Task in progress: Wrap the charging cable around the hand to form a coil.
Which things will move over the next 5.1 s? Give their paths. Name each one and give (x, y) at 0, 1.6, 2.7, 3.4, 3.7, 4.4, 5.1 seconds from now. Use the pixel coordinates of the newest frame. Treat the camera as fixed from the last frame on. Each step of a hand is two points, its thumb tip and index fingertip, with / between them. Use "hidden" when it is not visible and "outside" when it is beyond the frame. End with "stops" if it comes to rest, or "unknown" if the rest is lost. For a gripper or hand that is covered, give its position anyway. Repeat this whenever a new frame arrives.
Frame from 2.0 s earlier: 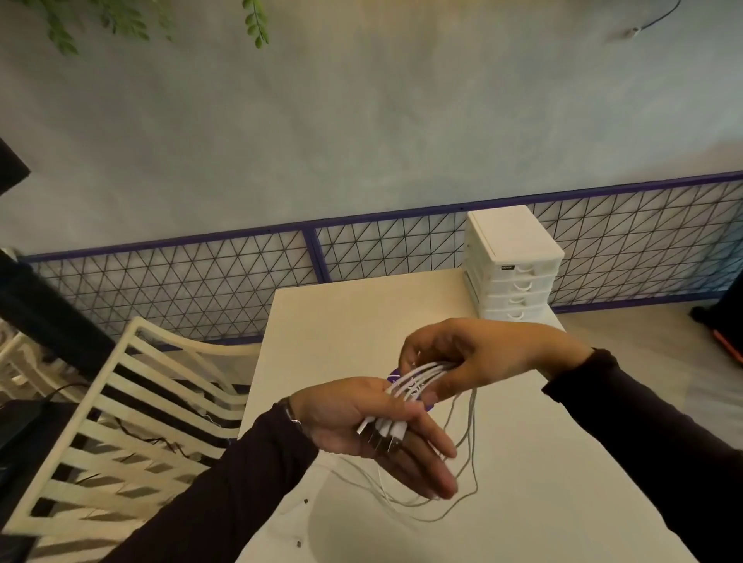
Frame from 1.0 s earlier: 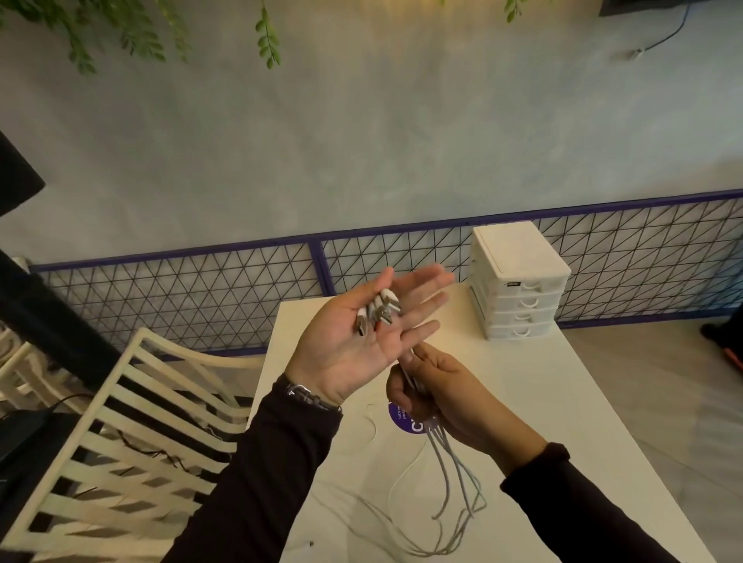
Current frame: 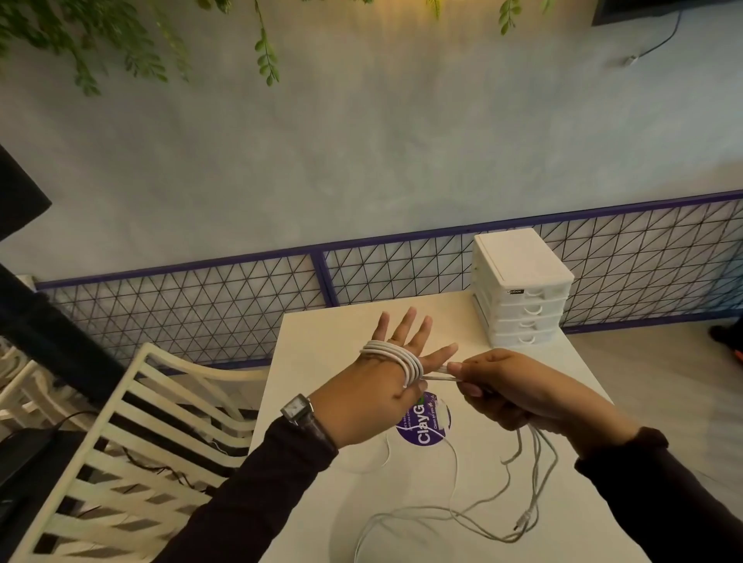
bundle of white charging cables: (397, 358) (369, 280) (346, 284) (394, 344) (396, 363) (410, 402) (377, 300)
left hand: (424, 368)/(455, 330) (376, 259)/(402, 247) (360, 264)/(377, 223) (426, 358)/(456, 309) (425, 385)/(440, 342) unknown
right hand: (447, 362)/(478, 391) (394, 313)/(383, 339) (403, 353)/(409, 355) (423, 368)/(432, 401) (419, 383)/(426, 408) (414, 370)/(392, 343) (403, 362)/(391, 356)

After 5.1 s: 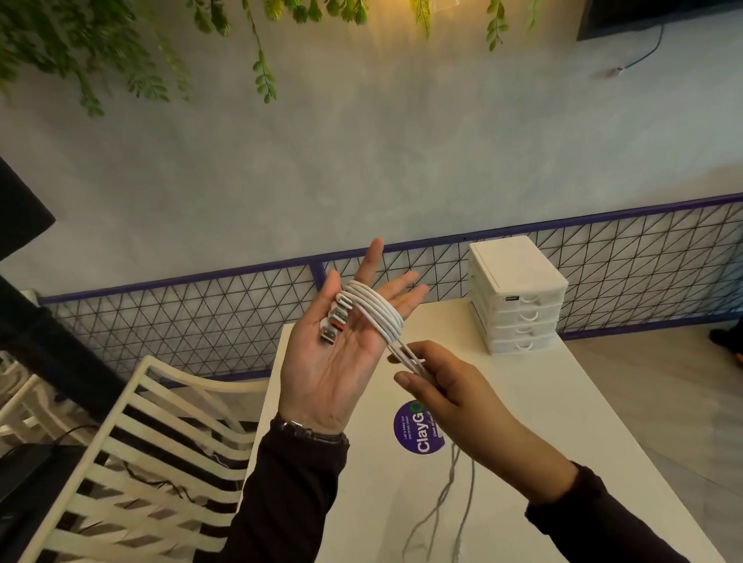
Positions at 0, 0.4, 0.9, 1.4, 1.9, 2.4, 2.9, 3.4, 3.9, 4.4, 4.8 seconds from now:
bundle of white charging cables: (369, 309) (388, 329) (409, 379) (402, 372) (403, 422) (412, 390) (394, 351) (354, 331) (364, 329) (368, 326) (327, 313)
left hand: (361, 278)/(399, 265) (409, 314)/(420, 273) (426, 398)/(468, 337) (425, 411)/(440, 338) (451, 438)/(439, 464) (408, 329)/(426, 355) (383, 314)/(392, 314) (346, 303)/(358, 304) (359, 301)/(370, 303) (376, 305)/(393, 300) (365, 309)/(372, 310)
right hand: (395, 368)/(384, 362) (405, 364)/(410, 401) (418, 410)/(423, 427) (419, 414)/(412, 426) (432, 396)/(415, 381) (401, 375)/(389, 365) (391, 368)/(386, 357) (399, 389)/(403, 387) (397, 379)/(394, 374) (396, 370)/(398, 383) (414, 385)/(410, 401)

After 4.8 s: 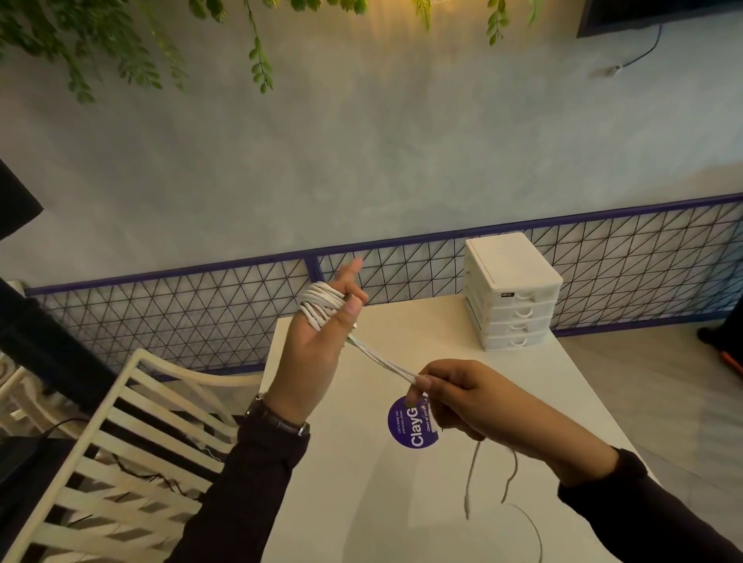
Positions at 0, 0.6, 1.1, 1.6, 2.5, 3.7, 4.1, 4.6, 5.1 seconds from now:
bundle of white charging cables: (325, 306) (368, 347) (398, 393) (392, 409) (391, 354) (397, 342) (385, 344) (408, 373) (413, 420)
left hand: (363, 303)/(371, 304) (416, 388)/(424, 331) (432, 399)/(421, 432) (394, 356)/(395, 392) (382, 303)/(397, 325) (412, 316)/(430, 343) (421, 340)/(440, 323) (445, 379)/(464, 350) (446, 396)/(430, 433)
right hand: (411, 379)/(407, 396) (430, 362)/(436, 391) (422, 359)/(412, 342) (402, 359)/(382, 343) (417, 355)/(389, 357) (434, 348)/(404, 387) (415, 401)/(404, 418) (426, 415)/(419, 410) (403, 371)/(381, 362)

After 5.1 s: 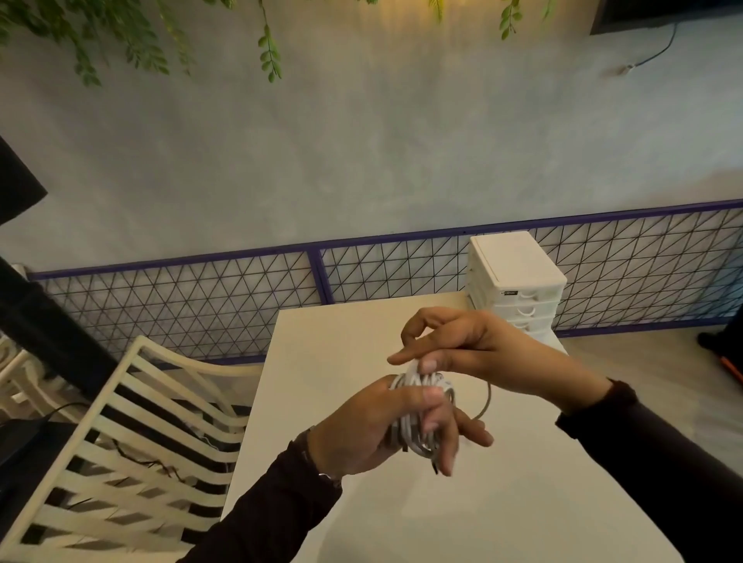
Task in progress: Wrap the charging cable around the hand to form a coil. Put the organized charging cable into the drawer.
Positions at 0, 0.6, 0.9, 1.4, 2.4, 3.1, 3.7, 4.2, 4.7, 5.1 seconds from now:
bundle of white charging cables: (418, 412) (410, 395) (405, 394) (399, 389) (429, 378) (400, 369) (411, 390) (406, 348) (427, 352) (428, 357)
left hand: (452, 389)/(436, 425) (413, 330)/(435, 361) (427, 343)/(424, 378) (410, 318)/(423, 392) (415, 348)/(440, 322) (374, 345)/(394, 310) (389, 359)/(415, 344) (373, 329)/(389, 300) (415, 344)/(421, 313) (420, 354)/(424, 323)
right hand: (409, 363)/(387, 354) (411, 337)/(388, 363) (416, 357)/(407, 381) (416, 356)/(409, 381) (424, 355)/(414, 354) (446, 411)/(433, 398) (477, 319)/(471, 312) (400, 369)/(393, 358) (417, 382)/(400, 364) (396, 383)/(393, 360)

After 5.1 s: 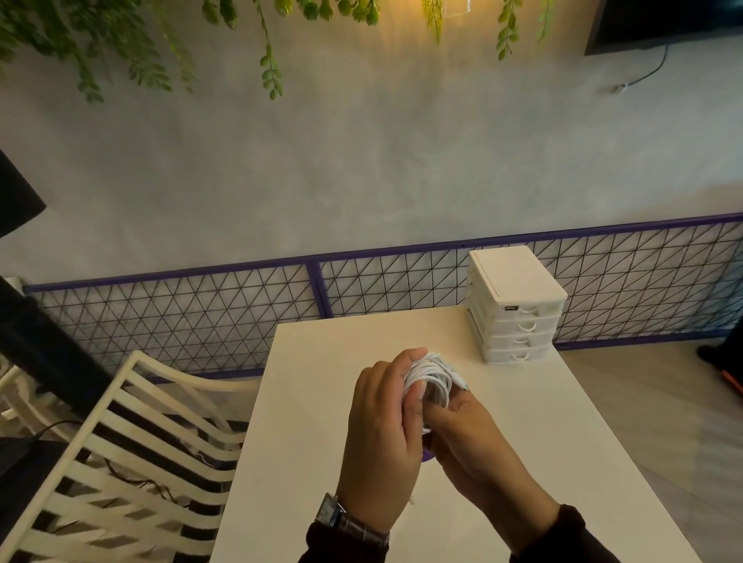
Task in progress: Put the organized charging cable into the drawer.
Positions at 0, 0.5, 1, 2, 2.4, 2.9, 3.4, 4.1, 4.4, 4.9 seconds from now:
bundle of white charging cables: (431, 381) (436, 392) (410, 396) (440, 382) (416, 384) (410, 396) (423, 396) (410, 398) (420, 398) (416, 407)
left hand: (424, 379)/(426, 346) (427, 379)/(437, 348) (387, 369)/(403, 350) (411, 354)/(430, 329) (389, 354)/(406, 337) (389, 365)/(407, 350) (432, 395)/(438, 363) (391, 371)/(409, 354) (400, 369)/(421, 358) (399, 380)/(421, 371)
right hand: (398, 407)/(394, 381) (413, 382)/(393, 381) (451, 374)/(442, 367) (394, 397)/(367, 385) (392, 421)/(369, 454) (399, 440)/(423, 502) (423, 470)/(428, 435) (435, 405)/(433, 399) (487, 380)/(471, 380) (504, 373)/(520, 367)

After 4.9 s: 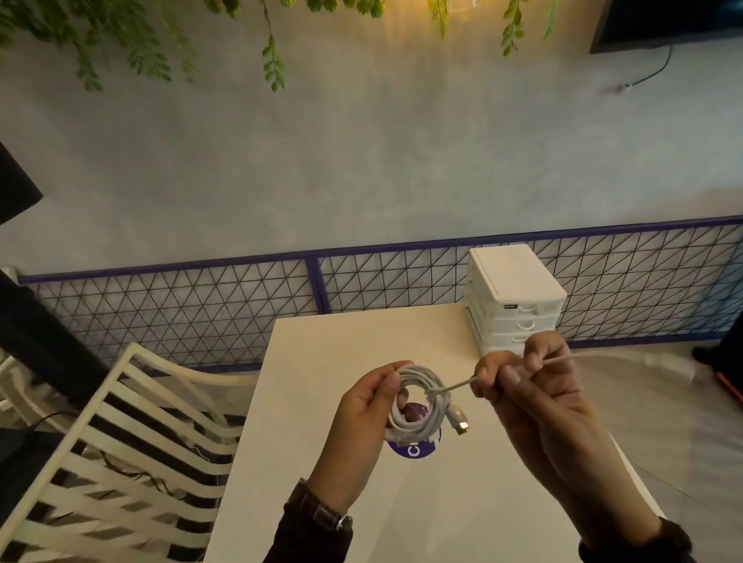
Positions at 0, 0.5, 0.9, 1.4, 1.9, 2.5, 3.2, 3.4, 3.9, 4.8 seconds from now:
bundle of white charging cables: (418, 403) (416, 389) (422, 396) (424, 407) (421, 412) (421, 413) (435, 438) (444, 443) (438, 427) (422, 421)
left hand: (400, 375)/(422, 367) (383, 361)/(397, 342) (400, 372)/(411, 350) (405, 381)/(418, 364) (422, 406)/(424, 373) (401, 380)/(421, 370) (435, 447)/(432, 399) (441, 451)/(456, 414) (442, 484)/(404, 379) (405, 399)/(420, 390)
right hand: (508, 370)/(524, 364) (410, 422)/(398, 412) (405, 416)/(388, 434) (402, 444)/(380, 421) (424, 470)/(425, 451) (429, 408)/(415, 414) (510, 363)/(487, 371) (478, 379)/(464, 387) (475, 373)/(462, 376) (428, 419)/(418, 396)

